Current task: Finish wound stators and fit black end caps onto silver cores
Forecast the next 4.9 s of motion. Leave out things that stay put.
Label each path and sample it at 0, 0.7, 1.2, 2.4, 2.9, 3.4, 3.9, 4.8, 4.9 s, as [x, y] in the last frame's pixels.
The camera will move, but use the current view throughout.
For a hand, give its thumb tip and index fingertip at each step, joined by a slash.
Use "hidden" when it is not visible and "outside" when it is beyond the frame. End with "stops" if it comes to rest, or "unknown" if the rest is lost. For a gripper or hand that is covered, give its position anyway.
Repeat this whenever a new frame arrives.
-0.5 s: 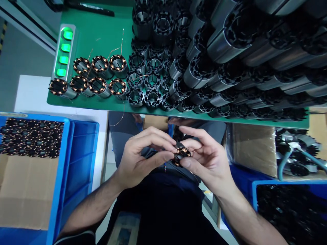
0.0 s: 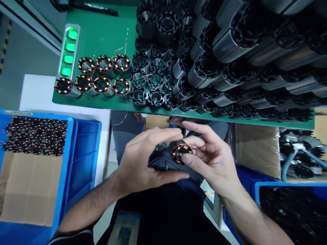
copper-wound stator: [181, 152] [172, 156] [173, 161] [183, 171] [182, 167] [187, 168] [195, 173] [216, 175] [212, 172]
teal-handled wire cutters: [297, 150] [297, 150] [297, 150] [297, 150] [297, 150] [297, 150] [297, 150] [310, 151] [317, 155]
left hand: [185, 171]/[177, 136] [191, 158]/[177, 144] [196, 164]/[182, 150] [196, 184]/[197, 170] [187, 175]/[189, 163] [189, 172]/[194, 160] [194, 174]/[202, 167] [215, 173]/[222, 178] [213, 170]/[219, 176]
right hand: [177, 155]/[181, 124] [180, 164]/[187, 158] [186, 163]/[180, 146] [207, 181]/[211, 171] [195, 194]/[224, 187] [202, 178]/[220, 188] [212, 180]/[232, 194] [315, 157]/[308, 155] outside/[323, 162]

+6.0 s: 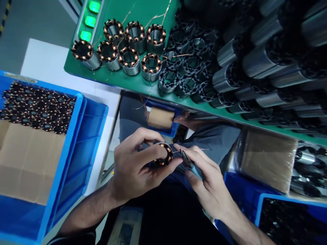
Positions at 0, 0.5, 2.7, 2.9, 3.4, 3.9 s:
copper-wound stator: [162, 154] [148, 137] hidden hidden hidden hidden
copper-wound stator: [85, 54] [85, 54] [85, 54] [85, 54] [151, 132] [171, 142]
teal-handled wire cutters: [187, 161] [179, 142] hidden [168, 152] [185, 152] [192, 149]
left hand: [177, 155]/[165, 159] [163, 140]/[153, 143] [47, 108]/[31, 96] [88, 62]/[83, 55] [156, 133]/[152, 136] [184, 143]/[173, 147]
right hand: [183, 167]/[171, 145] [173, 147]/[166, 135] unknown

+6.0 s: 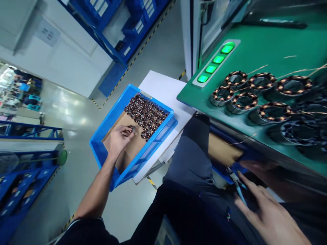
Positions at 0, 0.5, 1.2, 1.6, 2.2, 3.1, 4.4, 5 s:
copper-wound stator: [222, 96] [222, 96] [249, 165] [269, 193] [257, 188] [288, 192] [130, 123] hidden
copper-wound stator: [242, 103] [242, 103] [242, 103] [242, 103] [242, 103] [242, 103] [242, 103] [240, 125]
teal-handled wire cutters: [236, 180] [244, 188] [287, 227] [298, 225] [289, 222] [290, 213] [243, 179] [260, 207]
left hand: [135, 132]/[131, 131] [144, 125]/[139, 118] [254, 167]/[248, 166] [303, 216]/[266, 198] [284, 207]/[257, 195] [308, 205]/[283, 195] [138, 122]/[135, 115] [258, 135]/[251, 136]
right hand: [236, 192]/[235, 173] [239, 194]/[238, 179] [271, 222]/[262, 193] [278, 225]/[275, 189] [263, 209]/[254, 191] [271, 208]/[307, 194] [235, 186]/[232, 169] [257, 214]/[246, 187]

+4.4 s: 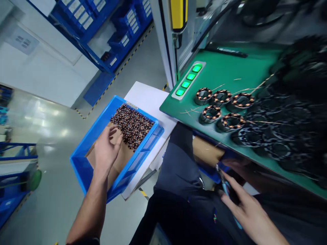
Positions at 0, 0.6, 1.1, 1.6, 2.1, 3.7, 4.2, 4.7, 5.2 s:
copper-wound stator: [211, 115] [209, 134] [238, 198] [235, 198] [248, 184] [114, 134] hidden hidden hidden
copper-wound stator: [231, 123] [231, 123] [231, 123] [231, 123] [231, 123] [231, 123] [231, 123] [237, 188] [242, 200]
teal-handled wire cutters: [223, 179] [237, 205] [265, 221] [264, 225] [256, 207] [231, 177] [236, 190] [268, 225] [271, 225]
left hand: [125, 133]/[121, 126] [223, 141]/[217, 143] [265, 214]/[246, 205] [256, 209]/[238, 206] [263, 192]/[245, 187] [120, 135]/[115, 131] [230, 130]/[232, 120] [248, 196]/[244, 200] [271, 217]/[247, 208]
right hand: [217, 187]/[214, 171] [236, 212]/[225, 187] [254, 232]/[245, 190] [252, 225]/[235, 195] [247, 208]/[253, 183] [225, 187]/[228, 171] [234, 202]/[228, 178] [256, 227]/[253, 193] [257, 229]/[250, 189]

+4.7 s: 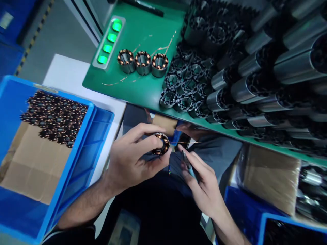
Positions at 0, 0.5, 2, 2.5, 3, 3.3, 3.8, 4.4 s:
copper-wound stator: [160, 144] [166, 152] [169, 137] [11, 133] [22, 131] hidden hidden hidden
copper-wound stator: [126, 61] [126, 61] [126, 61] [126, 61] [126, 61] [126, 61] [107, 72] [158, 151]
teal-handled wire cutters: [186, 161] [187, 160] [183, 151] [177, 147] [174, 145] [173, 147] [180, 153] [182, 159]
left hand: [168, 147]/[164, 151] [182, 155]/[169, 156] [176, 139]/[169, 137] [24, 132]/[17, 136] [35, 123]/[32, 126] [80, 88]/[73, 68] [122, 85]/[120, 88] [176, 153]/[159, 156]
right hand: [182, 166]/[176, 143] [182, 166]/[173, 141] [178, 155]/[174, 136] unknown

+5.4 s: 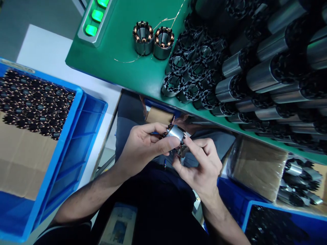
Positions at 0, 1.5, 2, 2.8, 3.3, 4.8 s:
copper-wound stator: [176, 135] outside hidden hidden hidden hidden
copper-wound stator: [144, 38] [144, 38] [144, 38] [159, 134] [165, 145] [167, 128]
teal-handled wire cutters: [180, 150] [168, 133] [165, 140] [182, 154] [186, 154] [182, 141]
left hand: [190, 146]/[177, 141] outside outside [178, 144]/[162, 144] [181, 147]/[167, 152] [174, 125]/[168, 128]
right hand: [178, 149]/[178, 131] [167, 141]/[167, 127] [163, 145]/[160, 135] [177, 159]/[167, 136] [180, 160]/[170, 141] [177, 144]/[175, 125]

